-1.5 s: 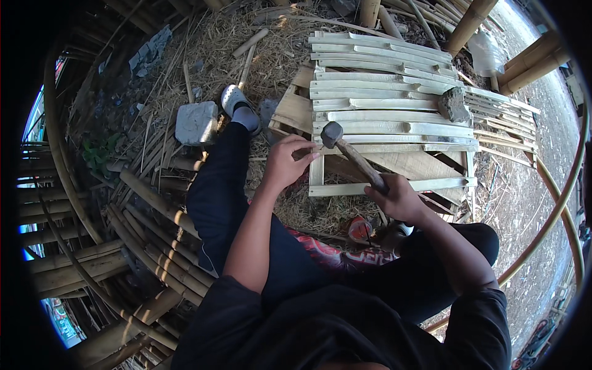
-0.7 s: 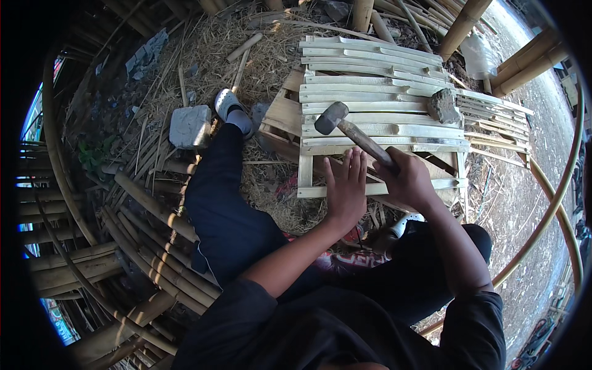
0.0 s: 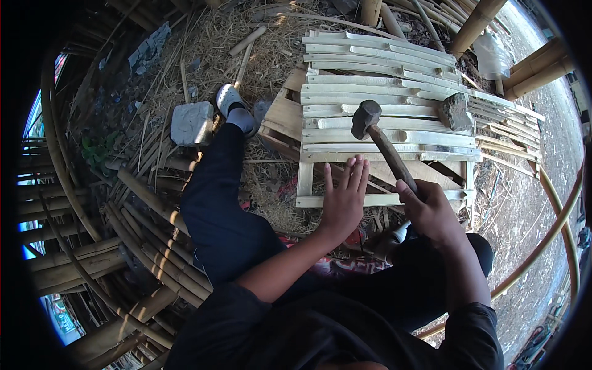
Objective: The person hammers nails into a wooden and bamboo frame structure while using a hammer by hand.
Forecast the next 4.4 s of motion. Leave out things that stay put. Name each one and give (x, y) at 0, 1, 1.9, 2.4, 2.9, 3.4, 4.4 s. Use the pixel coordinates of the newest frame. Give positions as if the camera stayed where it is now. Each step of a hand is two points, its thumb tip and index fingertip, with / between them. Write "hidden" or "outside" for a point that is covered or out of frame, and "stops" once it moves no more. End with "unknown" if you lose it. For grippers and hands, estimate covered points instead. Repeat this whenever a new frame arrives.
hammer with wooden handle: (386, 148) (488, 141) (476, 152) (484, 151) (479, 119) (473, 108) (487, 116)
bamboo slat panel: (385, 113) (385, 113) (389, 115) (390, 116) (376, 104) (373, 105) (382, 103)
left hand: (357, 192)/(365, 161) (287, 125)/(272, 113) (306, 87)/(297, 102) (306, 86)/(300, 105) (296, 92)/(292, 112) (301, 103)/(298, 116) (373, 159)/(366, 132)
right hand: (397, 181)/(405, 208) (472, 159)/(478, 173) (461, 184)/(466, 184) (467, 181)/(471, 183) (468, 153)/(472, 151) (466, 137)/(469, 135) (477, 148)/(485, 154)

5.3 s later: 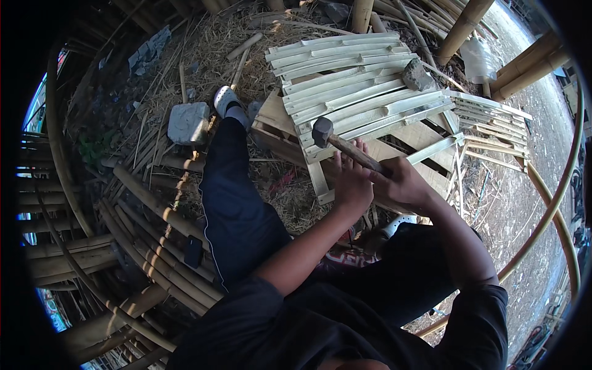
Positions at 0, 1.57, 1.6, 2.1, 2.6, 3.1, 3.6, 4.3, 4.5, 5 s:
hammer with wooden handle: (350, 150) (419, 145) (417, 143) (424, 145) (434, 129) (410, 76) (389, 71) (388, 81) (387, 77) (385, 72)
bamboo slat panel: (366, 107) (366, 107) (360, 102) (367, 105) (357, 108) (332, 102) (329, 118) (326, 120) (328, 121) (335, 132)
left hand: (369, 171)/(363, 144) (287, 44)/(279, 33) (286, 43)/(278, 35) (292, 48)/(281, 57) (263, 57)/(251, 69) (230, 124)/(227, 138) (261, 185)/(257, 185) (250, 119)/(250, 114) (253, 131)/(251, 120) (273, 167)/(265, 156)
right hand: (366, 174)/(385, 181) (391, 163)/(397, 181) (390, 162)/(396, 179) (392, 165)/(396, 177) (406, 158)/(412, 165) (412, 112)/(421, 110) (400, 96)/(406, 92) (411, 106)/(413, 102) (413, 102)/(414, 96) (416, 91)/(413, 84)

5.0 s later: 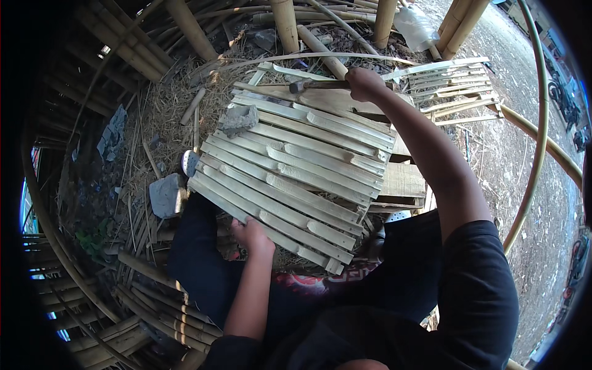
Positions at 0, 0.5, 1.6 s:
hammer with wooden handle: (323, 85) (433, 116) (402, 133)
left hand: (252, 217)/(242, 209) (342, 120)/(346, 109) (338, 122)/(343, 110)
right hand: (359, 90)/(354, 84) (437, 159)/(444, 158) (408, 154)/(419, 171)

